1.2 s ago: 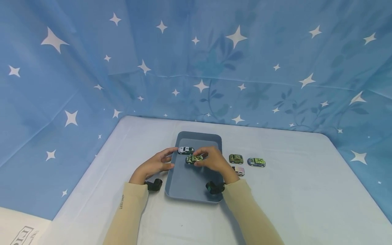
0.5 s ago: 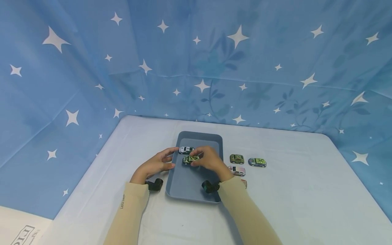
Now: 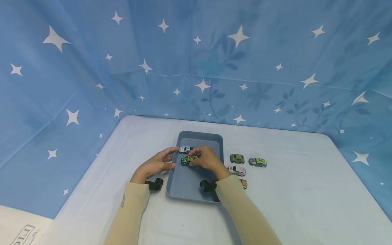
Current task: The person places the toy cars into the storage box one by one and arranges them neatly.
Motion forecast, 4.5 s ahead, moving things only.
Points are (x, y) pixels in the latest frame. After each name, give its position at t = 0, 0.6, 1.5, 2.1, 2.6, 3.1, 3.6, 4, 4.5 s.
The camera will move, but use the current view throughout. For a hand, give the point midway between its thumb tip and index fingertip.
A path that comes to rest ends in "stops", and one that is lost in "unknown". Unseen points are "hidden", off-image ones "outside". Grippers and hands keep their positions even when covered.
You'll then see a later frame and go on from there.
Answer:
right hand: (192, 161) (189, 161) (187, 159) (188, 158) (191, 157) (194, 152) (198, 151) (202, 150) (208, 150)

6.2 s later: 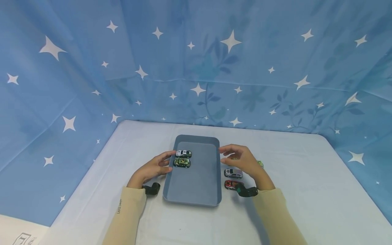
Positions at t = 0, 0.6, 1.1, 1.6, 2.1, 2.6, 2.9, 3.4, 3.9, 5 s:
right hand: (224, 156) (231, 158) (236, 158) (241, 157) (247, 157) (251, 157) (253, 157) (256, 158) (257, 162) (258, 166)

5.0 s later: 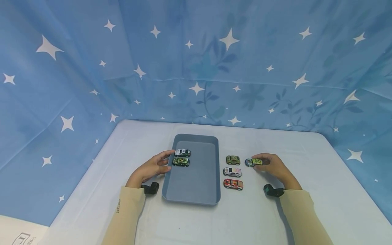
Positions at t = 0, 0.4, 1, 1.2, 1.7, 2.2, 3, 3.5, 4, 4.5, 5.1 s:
lime green and blue toy car: (254, 162) (254, 162) (254, 163) (253, 164) (250, 163) (249, 164) (244, 166) (242, 165) (238, 166) (234, 166) (230, 168)
right hand: (257, 165) (256, 165) (256, 166) (256, 167) (253, 165) (250, 166) (246, 168) (244, 168) (241, 168) (237, 168) (232, 170)

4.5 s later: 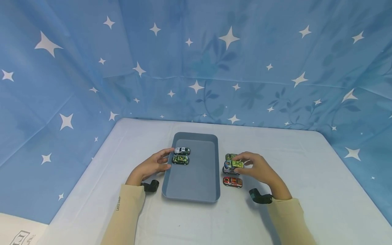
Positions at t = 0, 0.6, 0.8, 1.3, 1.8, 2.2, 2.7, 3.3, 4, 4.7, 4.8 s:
lime green and blue toy car: (234, 164) (230, 166) (228, 167) (225, 169) (221, 169) (216, 169) (213, 169) (206, 169) (200, 168) (195, 167) (194, 168)
right hand: (236, 166) (232, 168) (230, 168) (227, 171) (223, 172) (219, 172) (216, 172) (208, 172) (202, 171) (197, 170) (196, 170)

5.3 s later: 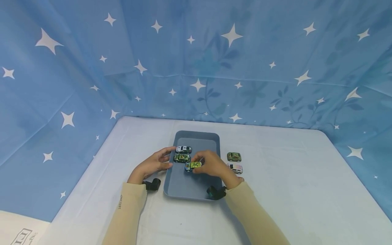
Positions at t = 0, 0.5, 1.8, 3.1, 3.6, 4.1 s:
lime green and blue toy car: (194, 166) (191, 167) (182, 169) stops
right hand: (195, 168) (192, 169) (185, 170) (184, 169) (187, 168) (189, 165)

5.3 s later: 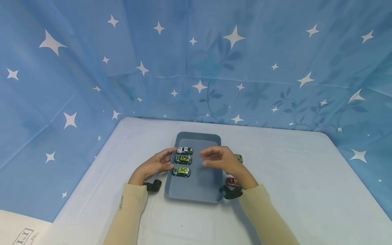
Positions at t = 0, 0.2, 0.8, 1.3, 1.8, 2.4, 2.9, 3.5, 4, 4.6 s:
right hand: (205, 159) (208, 159) (221, 156) (229, 156) (236, 154) (241, 154) (242, 156) (240, 158) stops

